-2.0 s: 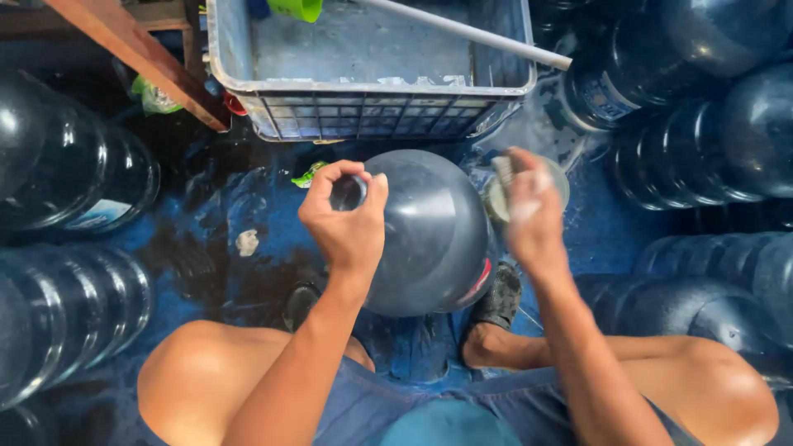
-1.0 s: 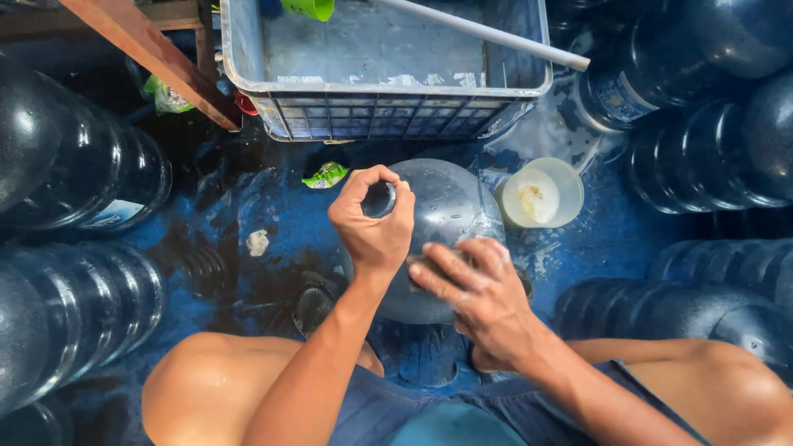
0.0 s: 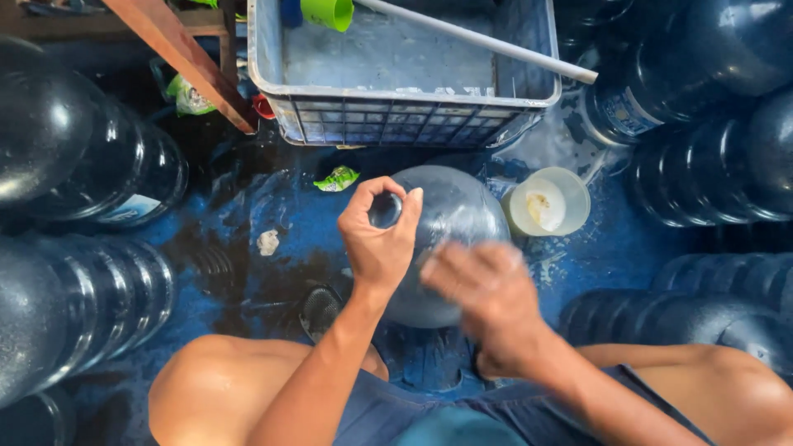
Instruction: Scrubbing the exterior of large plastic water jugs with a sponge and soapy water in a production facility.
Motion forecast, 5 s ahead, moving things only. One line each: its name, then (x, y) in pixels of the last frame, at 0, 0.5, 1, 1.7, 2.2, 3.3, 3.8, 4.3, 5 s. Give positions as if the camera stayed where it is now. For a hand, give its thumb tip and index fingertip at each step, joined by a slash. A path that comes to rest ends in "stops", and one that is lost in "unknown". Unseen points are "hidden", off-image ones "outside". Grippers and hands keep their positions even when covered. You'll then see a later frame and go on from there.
large translucent blue water jug: (434, 247) (439, 244) (441, 256) (444, 262) (442, 268) (437, 262) (440, 266) (443, 260) (434, 255)
small scrubbing sponge: (436, 258) (438, 239) (454, 218) (435, 207) (435, 208) (442, 224) (467, 198) (463, 269) (496, 259)
left hand: (414, 193)/(404, 197) (424, 198)/(409, 196) (438, 215)/(425, 214) (434, 223)/(424, 221) (438, 224)/(431, 220) (413, 212)/(427, 211) (440, 232)/(417, 224) (408, 213)/(404, 197) (376, 208)/(372, 201)
right hand: (456, 286)/(422, 262) (448, 276)/(420, 251) (463, 241)/(451, 205) (458, 232)/(426, 199) (454, 238)/(426, 199) (441, 251)/(446, 207) (493, 244)/(456, 195) (483, 323)/(457, 278) (474, 287)/(482, 266)

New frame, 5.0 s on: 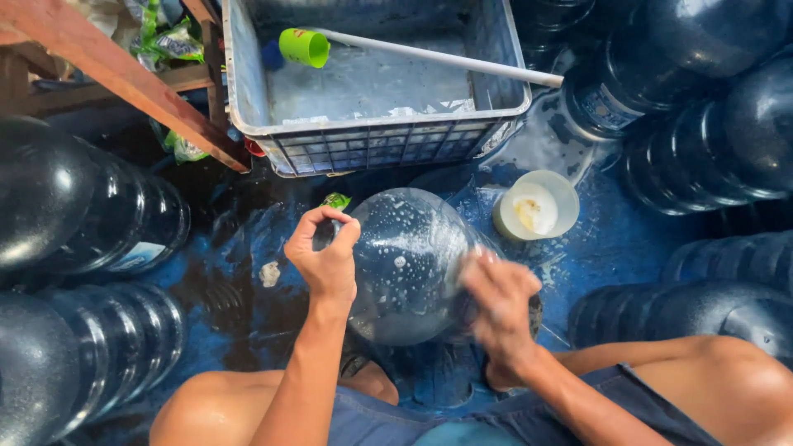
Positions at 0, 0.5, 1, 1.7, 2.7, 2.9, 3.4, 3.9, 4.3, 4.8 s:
large translucent blue water jug: (411, 266) (408, 258) (410, 257) (413, 263) (407, 271) (406, 274) (403, 267) (404, 275) (408, 282) (423, 286)
small scrubbing sponge: (470, 264) (407, 278) (420, 277) (474, 265) (474, 270) (414, 285) (443, 254) (403, 287) (422, 243) (393, 223)
left hand: (351, 227)/(345, 221) (344, 217)/(334, 213) (340, 219)/(330, 216) (345, 216)/(328, 210) (348, 226)/(338, 213) (352, 232)/(340, 215) (355, 248)/(343, 233) (381, 261)/(365, 248) (393, 273)/(383, 263) (404, 279)/(402, 266)
right hand: (452, 293)/(456, 272) (424, 308)/(392, 292) (440, 306)/(407, 292) (481, 288)/(463, 264) (473, 291)/(470, 270) (429, 309)/(408, 296) (468, 297)/(439, 262) (450, 313)/(391, 293) (461, 279)/(413, 235) (435, 245)/(385, 225)

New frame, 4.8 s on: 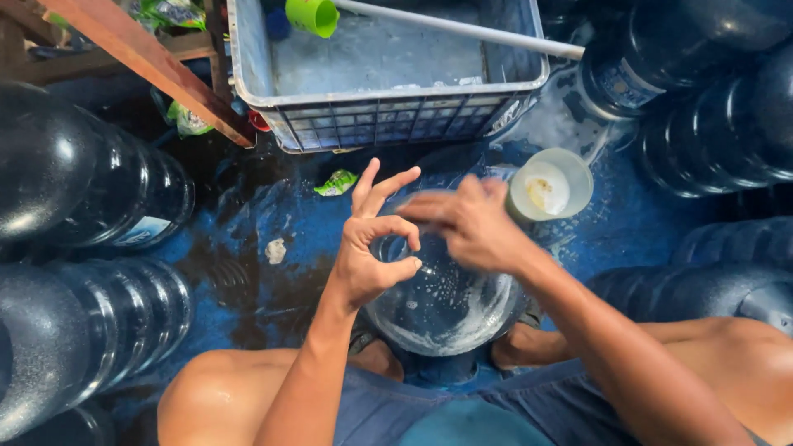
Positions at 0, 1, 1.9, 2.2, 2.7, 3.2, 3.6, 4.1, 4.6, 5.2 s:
large translucent blue water jug: (440, 273) (421, 250) (419, 244) (419, 245) (420, 245) (416, 254) (416, 255) (411, 262) (418, 274) (418, 265)
small scrubbing sponge: (409, 208) (484, 231) (431, 291) (426, 287) (463, 279) (451, 229) (451, 229) (449, 224) (427, 288) (454, 286)
left hand: (420, 265)/(419, 252) (377, 197)/(372, 189) (359, 189)/(354, 182) (360, 188)/(353, 179) (358, 191)/(346, 182) (369, 198)/(363, 190) (368, 200)/(363, 192) (370, 207)/(364, 202) (388, 221)/(378, 210) (371, 211)/(355, 203)
right hand: (451, 232)/(401, 210) (492, 269)/(472, 232) (442, 323)/(419, 305) (436, 312)/(414, 300) (463, 308)/(447, 286) (475, 260)/(437, 232) (479, 269)/(438, 231) (474, 248)/(439, 223) (478, 304)/(425, 293) (479, 312)/(446, 292)

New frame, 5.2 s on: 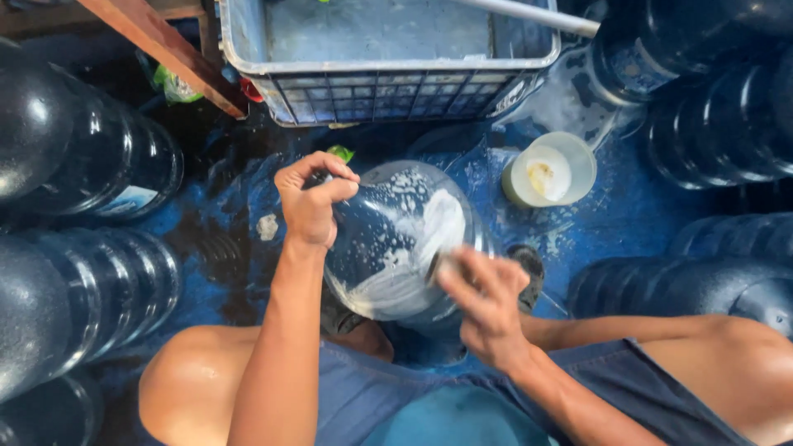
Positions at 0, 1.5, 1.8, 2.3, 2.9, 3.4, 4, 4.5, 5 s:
large translucent blue water jug: (406, 245) (400, 234) (404, 233) (408, 239) (420, 245) (427, 253) (412, 231) (409, 232) (404, 229)
small scrubbing sponge: (442, 268) (402, 249) (397, 262) (424, 216) (389, 196) (401, 194) (432, 248) (470, 226) (427, 240)
left hand: (359, 187)/(342, 178) (377, 215)/(361, 199) (389, 216)/(373, 206) (404, 227)/(391, 223) (410, 238)/(407, 233) (417, 242)/(414, 242) (361, 184)/(338, 158) (355, 186)/(345, 175) (341, 172)/(328, 164)
right hand: (467, 294)/(434, 273) (446, 276)/(399, 247) (452, 280)/(394, 264) (462, 260)/(417, 218) (432, 213)/(380, 192) (442, 223)/(388, 200) (467, 283)/(425, 256) (491, 254)/(460, 222) (433, 284)/(416, 246)

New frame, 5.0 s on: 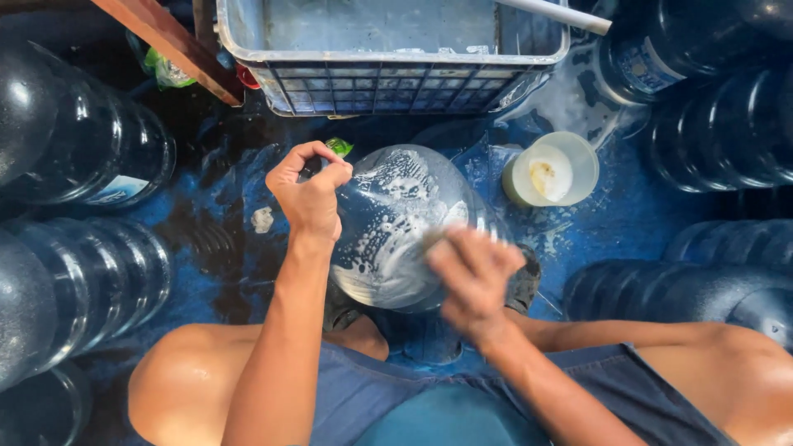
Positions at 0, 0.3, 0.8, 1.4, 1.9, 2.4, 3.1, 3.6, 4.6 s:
large translucent blue water jug: (413, 230) (405, 231) (410, 234) (407, 233) (412, 233) (426, 230) (421, 238) (416, 248) (419, 263)
small scrubbing sponge: (436, 243) (466, 229) (417, 273) (468, 243) (440, 220) (428, 281) (417, 244) (440, 240) (426, 195)
left hand: (350, 170)/(336, 161) (347, 171)/(329, 157) (342, 174)/(327, 158) (347, 197)/(340, 178) (376, 199)/(358, 185) (369, 199)/(350, 182) (370, 205)/(352, 186) (382, 226)/(365, 207) (400, 250)/(398, 235)
right hand: (442, 288)/(425, 248) (476, 261)/(455, 232) (422, 298)/(404, 282) (472, 275)/(458, 243) (469, 256)/(425, 221) (457, 317)/(421, 292) (458, 263)/(400, 247) (495, 262)/(437, 237) (448, 231)/(428, 192)

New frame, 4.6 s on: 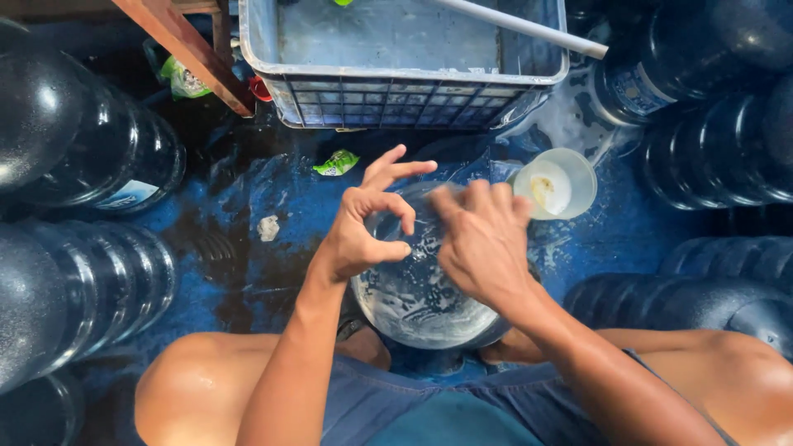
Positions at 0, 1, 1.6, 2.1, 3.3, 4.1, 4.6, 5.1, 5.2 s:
large translucent blue water jug: (431, 265) (430, 255) (418, 232) (414, 229) (424, 209) (394, 224) (414, 230) (427, 248) (428, 250)
small scrubbing sponge: (436, 199) (425, 189) (429, 262) (448, 267) (461, 244) (541, 187) (498, 174) (455, 171) (462, 170)
left hand: (413, 252)/(411, 237) (396, 233)/(390, 217) (356, 161)/(346, 158) (342, 156)/(333, 150) (355, 173)/(331, 164) (357, 222)/(339, 210) (403, 211)/(398, 188) (422, 235)/(415, 235) (421, 237)/(414, 238)
right hand: (457, 236)/(438, 197) (461, 204)/(418, 191) (445, 301)/(422, 271) (452, 291)/(432, 270) (466, 283)/(454, 249) (539, 188)/(545, 192) (520, 198)/(508, 164) (489, 210)/(452, 174) (488, 209)/(456, 173)

